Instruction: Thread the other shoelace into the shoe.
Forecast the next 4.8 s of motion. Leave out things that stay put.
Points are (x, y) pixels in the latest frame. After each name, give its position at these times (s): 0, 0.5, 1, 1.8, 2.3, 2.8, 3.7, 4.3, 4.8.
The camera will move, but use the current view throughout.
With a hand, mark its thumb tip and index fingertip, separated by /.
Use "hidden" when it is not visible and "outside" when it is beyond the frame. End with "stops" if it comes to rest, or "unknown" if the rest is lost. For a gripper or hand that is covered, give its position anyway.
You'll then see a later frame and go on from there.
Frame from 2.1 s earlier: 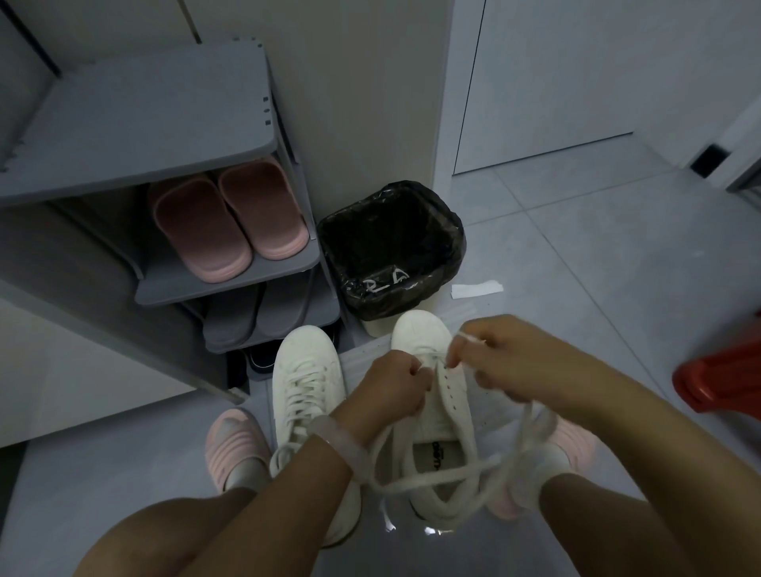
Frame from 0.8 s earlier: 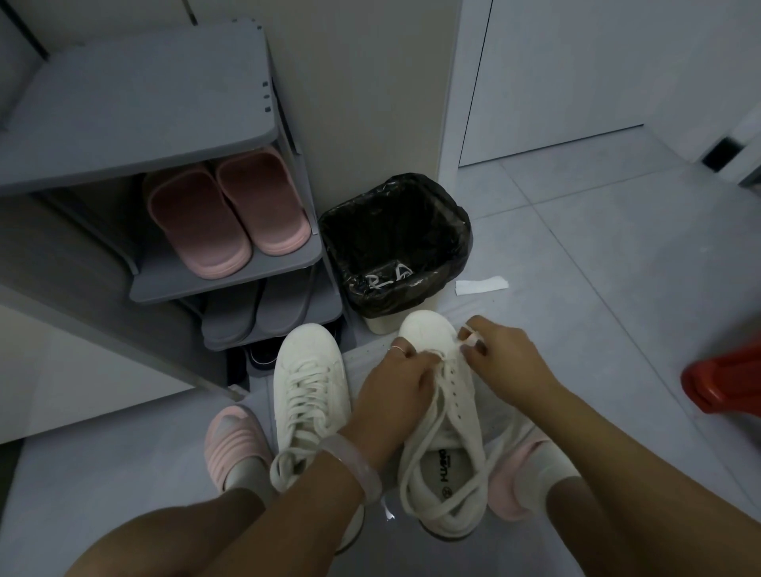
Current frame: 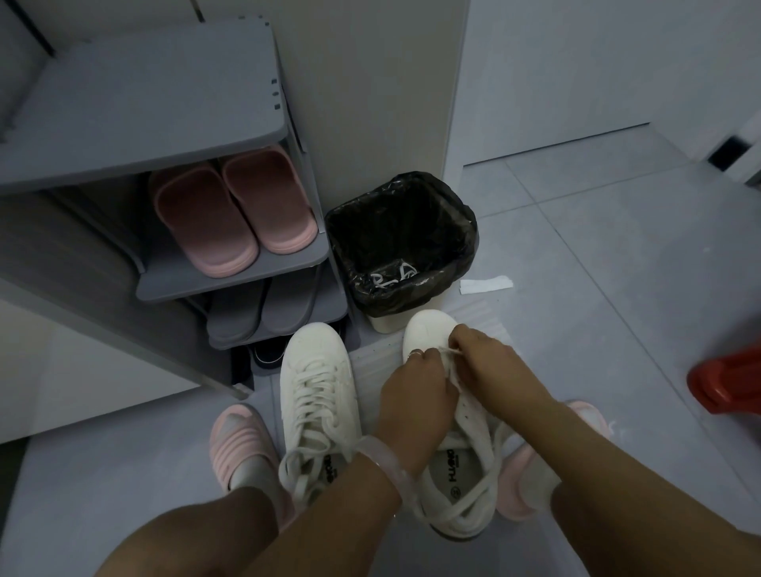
white shoelace: (470, 490) (472, 490) (439, 418) (514, 374) (535, 500) (453, 425) (410, 294) (420, 326) (438, 378)
left hand: (445, 363)/(438, 354) (449, 360)/(447, 374) (440, 369)/(446, 379) (430, 375)/(443, 367) (433, 377)/(438, 371) (468, 412)/(469, 403) (420, 314)/(441, 255) (369, 265)/(365, 283) (248, 225)/(269, 212)
right hand: (456, 357)/(454, 343) (452, 353)/(452, 343) (435, 373)/(458, 359) (606, 184)/(595, 163) (518, 429)/(561, 450) (581, 209)/(558, 221) (404, 331)/(412, 320) (488, 246)/(482, 270) (694, 168)/(679, 167)

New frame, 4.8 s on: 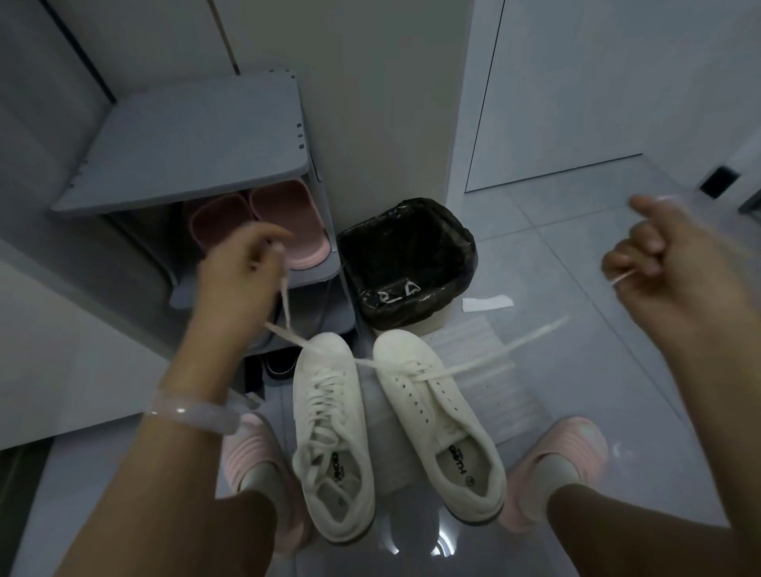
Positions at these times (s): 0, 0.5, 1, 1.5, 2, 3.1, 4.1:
white sneaker, partly laced: (439, 425) (446, 426) (423, 445) stops
white shoelace: (434, 374) (461, 381) (476, 382) (425, 356) (437, 368) (444, 383) (443, 372)
left hand: (277, 243)/(294, 233) (466, 412)/(436, 370) (448, 430)/(459, 409) (404, 310)/(424, 323) (449, 350)/(451, 376) (442, 324)/(460, 338) (437, 318)/(453, 334)
right hand: (646, 200)/(632, 199) (491, 257)/(462, 266) (465, 295)/(441, 285) (420, 342)/(411, 359) (445, 303)/(440, 299) (452, 338)/(445, 343) (447, 322)/(436, 320)

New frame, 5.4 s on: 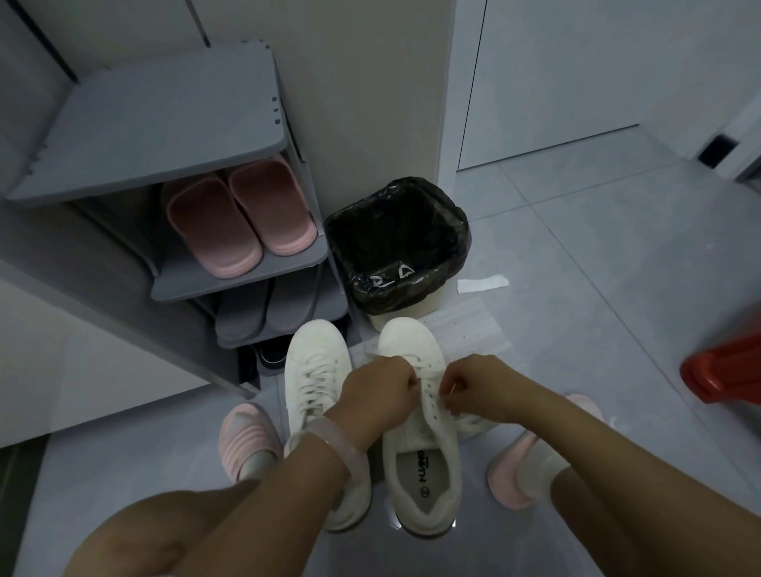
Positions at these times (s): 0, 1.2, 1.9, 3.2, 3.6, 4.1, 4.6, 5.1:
white shoelace: (435, 387) (425, 379) (408, 367) (411, 375) (430, 367) (419, 374) (394, 376) (399, 342)
left hand: (412, 378)/(416, 386) (425, 383)/(433, 384) (374, 337)/(371, 350) (390, 349)/(381, 359) (420, 378)/(418, 391) (417, 375)/(410, 384) (391, 400)/(399, 410) (366, 314)/(374, 304)
right hand: (441, 395)/(438, 394) (424, 373)/(433, 378) (444, 357)/(432, 347) (436, 377)/(449, 390) (437, 343)/(426, 339) (429, 360)/(428, 330) (411, 407)/(416, 341) (484, 276)/(476, 279)

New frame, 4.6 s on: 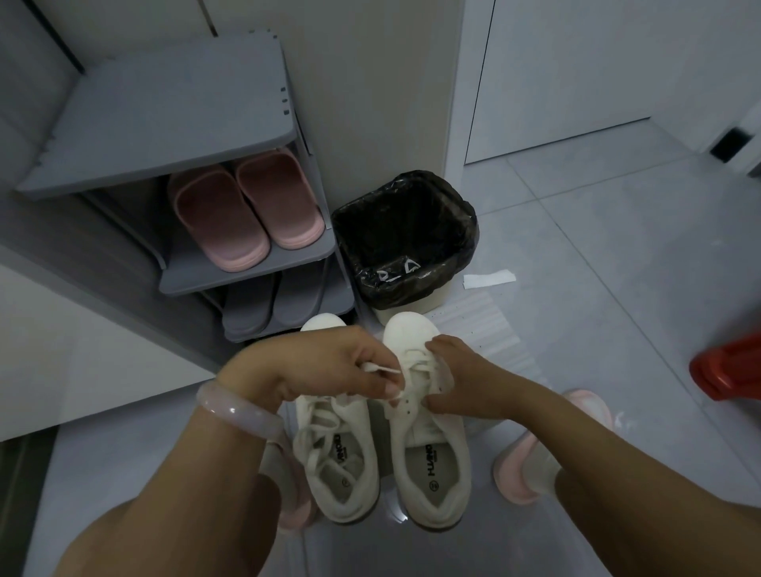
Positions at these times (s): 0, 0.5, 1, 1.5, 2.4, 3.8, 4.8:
white shoelace: (404, 369) (408, 336) (387, 362) (389, 336) (388, 364) (414, 367) (414, 365)
left hand: (401, 393)/(410, 403) (374, 307)/(382, 297) (394, 300)/(417, 275) (382, 319)/(377, 347) (396, 307)/(417, 308) (380, 363)/(385, 365) (395, 370)/(395, 370)
right hand: (419, 401)/(424, 335) (495, 269)/(487, 272) (420, 315)/(416, 373) (443, 260)/(430, 267) (383, 317)/(369, 318) (419, 374)/(404, 369) (412, 376)/(403, 374)

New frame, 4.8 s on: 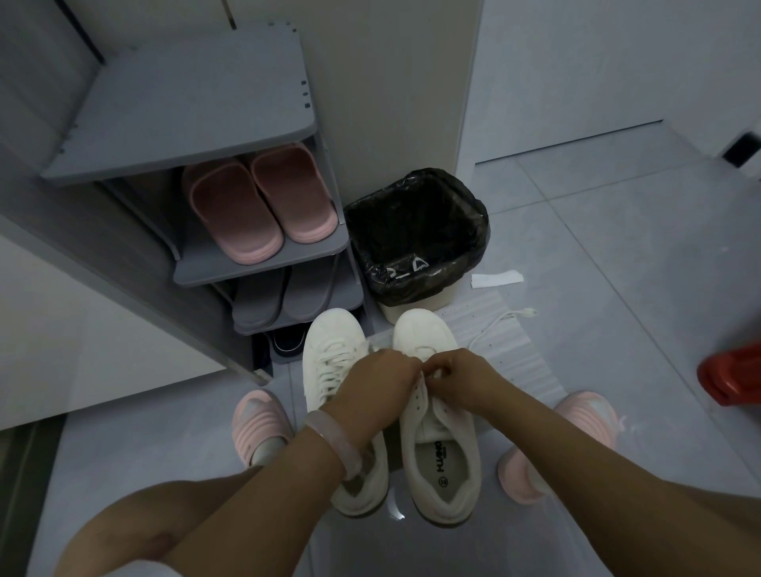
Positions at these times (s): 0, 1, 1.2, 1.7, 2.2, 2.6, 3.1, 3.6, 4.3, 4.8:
white shoelace: (424, 362) (408, 371) (406, 377) (435, 369) (415, 368) (417, 366) (448, 379) (439, 370) (440, 371) (459, 374)
left hand: (406, 367)/(406, 366) (389, 356)/(392, 357) (392, 387)/(396, 385) (426, 395)/(407, 422) (394, 369)/(397, 370) (404, 361)/(395, 371) (421, 383)/(409, 394) (419, 365)/(416, 369) (429, 382)/(416, 387) (429, 382)/(415, 371)
right hand: (422, 373)/(414, 370) (426, 374)/(422, 364) (419, 369)/(422, 354) (464, 330)/(465, 333) (426, 370)/(423, 353) (420, 368)/(433, 371) (463, 381)/(484, 380) (443, 367)/(442, 362) (455, 394)/(460, 375) (473, 373)/(486, 378)

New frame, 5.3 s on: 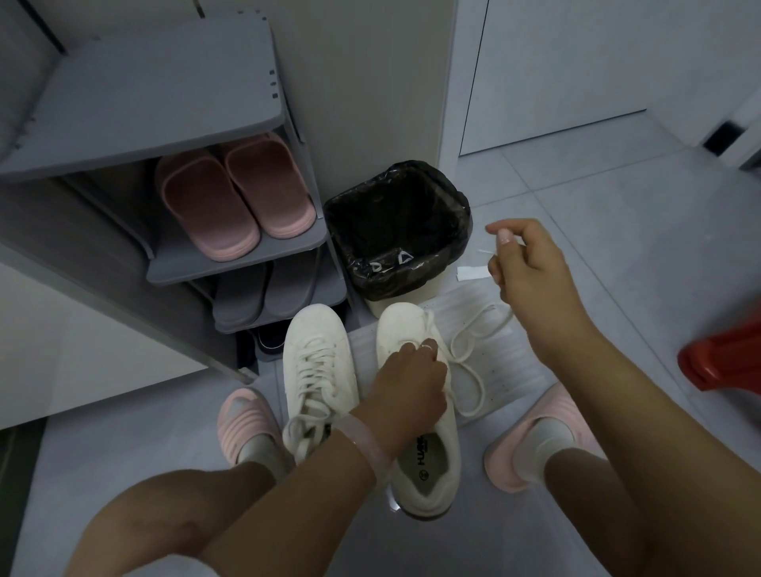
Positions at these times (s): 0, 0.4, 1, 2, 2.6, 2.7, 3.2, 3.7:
white shoelace: (464, 351) (465, 344) (398, 367) (404, 354) (393, 369) (409, 359) (436, 347) (437, 359)
left hand: (437, 376)/(432, 367) (425, 297)/(430, 338) (360, 334)/(343, 338) (415, 376)/(418, 382) (366, 320)/(367, 331) (402, 359)/(396, 353) (401, 365)/(394, 367) (401, 361)/(395, 367)
right hand: (497, 233)/(482, 229) (501, 253)/(483, 231) (448, 370)/(438, 375) (415, 375)/(416, 367) (434, 348)/(426, 321) (441, 350)/(431, 320) (473, 289)/(471, 289) (456, 335)/(448, 310)

